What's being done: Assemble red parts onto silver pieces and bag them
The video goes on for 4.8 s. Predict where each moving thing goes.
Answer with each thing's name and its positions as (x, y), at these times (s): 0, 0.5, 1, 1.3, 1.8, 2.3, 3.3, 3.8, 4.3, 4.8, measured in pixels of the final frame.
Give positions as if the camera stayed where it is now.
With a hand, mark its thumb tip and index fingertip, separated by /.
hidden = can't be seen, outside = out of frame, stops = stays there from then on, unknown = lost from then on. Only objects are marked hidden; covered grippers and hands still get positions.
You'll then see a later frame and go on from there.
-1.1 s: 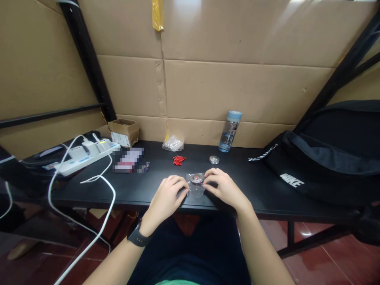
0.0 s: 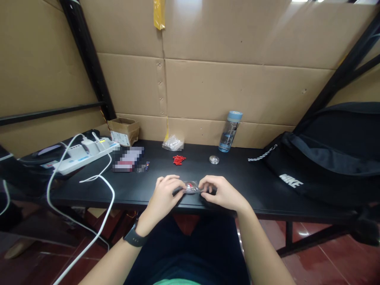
small clear bag of assembled parts: (191, 188) (191, 189) (191, 184) (190, 188) (190, 190) (191, 190) (164, 156) (154, 143) stops
left hand: (184, 189)/(186, 189) (186, 195)/(185, 195) (183, 188)/(183, 193) (183, 189)/(179, 199) (181, 190)/(191, 184) (186, 194)/(192, 185) (161, 139)/(164, 136) (252, 189)/(252, 188) (222, 161)/(227, 163) (177, 159)/(182, 156)
right hand: (203, 193)/(200, 190) (200, 190)/(198, 192) (200, 186)/(200, 192) (197, 185)/(199, 194) (196, 186)/(188, 182) (204, 195)/(191, 184) (212, 185)/(204, 173) (194, 153)/(191, 147) (210, 149)/(207, 147) (214, 163)/(211, 156)

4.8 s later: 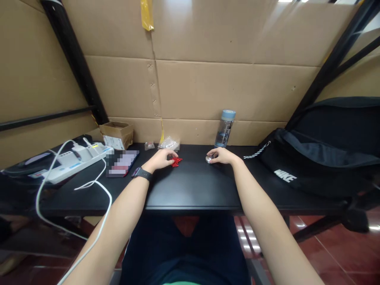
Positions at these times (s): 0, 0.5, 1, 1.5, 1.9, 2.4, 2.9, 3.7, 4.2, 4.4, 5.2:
round silver disc: (210, 159) (209, 160) (210, 156) (197, 151) (190, 154) (189, 153) (189, 154) (188, 154) (187, 154) (188, 154) (191, 160)
small red plastic part: hidden hidden (178, 154) (183, 150) (187, 153) (188, 153) (188, 155) (188, 154) (189, 154) (190, 154) (192, 159)
left hand: (173, 161)/(178, 158) (175, 165)/(176, 164) (180, 155)/(178, 156) (183, 151)/(182, 150) (187, 153)/(187, 151) (188, 153)/(188, 154) (188, 154)/(188, 154) (187, 154)/(187, 153) (189, 160)/(190, 149) (189, 159)/(190, 148) (191, 160)/(191, 160)
right hand: (210, 163)/(207, 156) (210, 163)/(208, 156) (211, 159)/(209, 152) (199, 154)/(197, 145) (192, 159)/(189, 149) (191, 160)/(188, 148) (190, 160)/(190, 149) (188, 160)/(191, 152) (189, 156)/(191, 154) (190, 153)/(191, 155) (192, 156)/(191, 158)

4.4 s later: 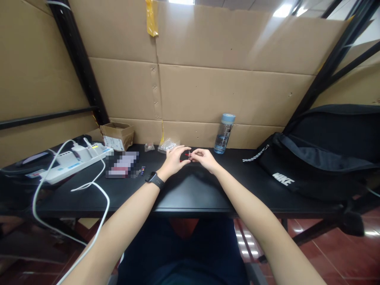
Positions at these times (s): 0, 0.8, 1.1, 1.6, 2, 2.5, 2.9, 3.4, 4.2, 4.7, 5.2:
small clear plastic bag: hidden hidden hidden hidden (167, 145) (158, 138) (202, 167) (203, 172) (199, 168) (192, 158) (188, 157)
round silver disc: (189, 156) (192, 162) (192, 166) (196, 164) (197, 164) (200, 162) (209, 157) (207, 163) (199, 161) (201, 166) (199, 171)
small red plastic part: (191, 156) (193, 160) (193, 162) (198, 161) (199, 161) (202, 159) (211, 154) (209, 160) (201, 158) (203, 163) (199, 167)
left hand: (189, 161)/(191, 150) (191, 162)/(191, 161) (190, 162)/(190, 163) (174, 157)/(175, 150) (171, 153)/(172, 146) (160, 142)/(158, 133) (198, 173)/(201, 172) (200, 175)/(201, 179) (195, 176)/(199, 175) (187, 158)/(190, 153) (176, 161)/(178, 161)
right hand: (191, 155)/(191, 157) (193, 158)/(192, 160) (194, 160)/(194, 162) (200, 160)/(199, 161) (200, 160)/(199, 161) (203, 158)/(203, 159) (213, 153)/(211, 154) (210, 159)/(209, 160) (202, 157)/(201, 158) (204, 161)/(203, 162) (209, 162)/(208, 157)

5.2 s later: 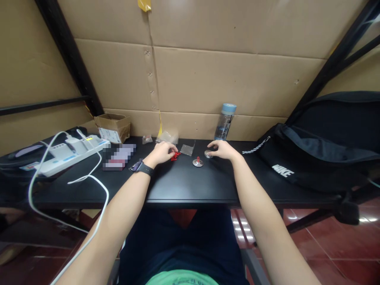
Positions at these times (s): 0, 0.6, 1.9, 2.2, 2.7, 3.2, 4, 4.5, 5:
round silver disc: (208, 154) (208, 153) (193, 146) (192, 145) (192, 146) stops
left hand: (174, 153)/(176, 153) (174, 159)/(172, 160) (192, 147)/(191, 148) (191, 147)/(190, 148) (190, 147)/(191, 147) (190, 148)/(191, 149) (188, 151)/(190, 143) (192, 154)/(189, 142) (192, 154)/(189, 144)
right hand: (208, 154)/(207, 149) (210, 158)/(207, 152) (195, 154)/(193, 141) (194, 153)/(193, 141) (193, 150)/(195, 142) (192, 152)/(194, 149) (191, 152)/(194, 148) (192, 149)/(192, 148) (192, 149)/(191, 148)

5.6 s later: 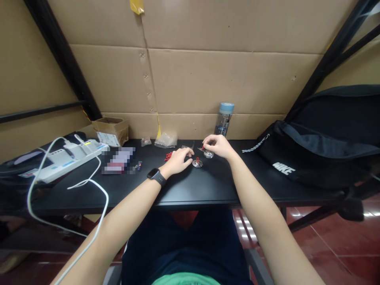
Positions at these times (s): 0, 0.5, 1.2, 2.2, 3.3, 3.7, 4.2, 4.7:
small clear plastic bag: (183, 150) (183, 150) (183, 150) (183, 150) (183, 150) (193, 148) (197, 152) (196, 158)
round silver disc: (197, 164) (199, 164) (192, 151) (191, 159) (190, 160) (203, 146) (207, 145) (204, 155)
round silver disc: (201, 150) (204, 151) (201, 151) (193, 159) (191, 160) (204, 146) (208, 145) (205, 155)
small red plastic part: (198, 160) (198, 159) (189, 151) (189, 159) (186, 158) (199, 144) (203, 146) hidden
small red plastic part: (203, 147) (207, 147) (203, 148) (194, 158) (194, 159) (207, 146) (211, 145) (208, 152)
left hand: (193, 159)/(195, 154) (199, 161)/(201, 159) (190, 150)/(190, 152) (189, 158)/(189, 159) (181, 151)/(181, 153) (196, 158)/(196, 149) (199, 163)/(200, 155) (196, 167)/(197, 166)
right hand: (205, 146)/(204, 147) (209, 148)/(207, 148) (203, 148)/(204, 149) (196, 160)/(192, 154) (190, 167)/(190, 157) (202, 151)/(204, 142) (206, 151)/(205, 142) (206, 159)/(202, 152)

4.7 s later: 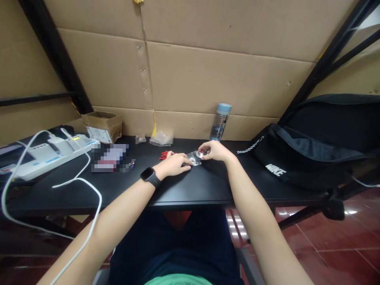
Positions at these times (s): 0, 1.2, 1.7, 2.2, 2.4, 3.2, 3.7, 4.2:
small red plastic part: (204, 152) (201, 158) (198, 156) (197, 155) hidden hidden hidden hidden
left hand: (191, 167)/(193, 166) (196, 172)/(199, 166) (194, 172)/(198, 165) (193, 170)/(198, 164) (193, 170)/(198, 164) (183, 162)/(189, 161) (188, 157)/(187, 158) (186, 153)/(184, 159)
right hand: (202, 159)/(198, 152) (202, 164)/(199, 160) (197, 161)/(198, 157) (197, 159)/(197, 155) (194, 158)/(196, 154) (200, 153)/(195, 149) (197, 158)/(196, 156) (196, 152)/(198, 156)

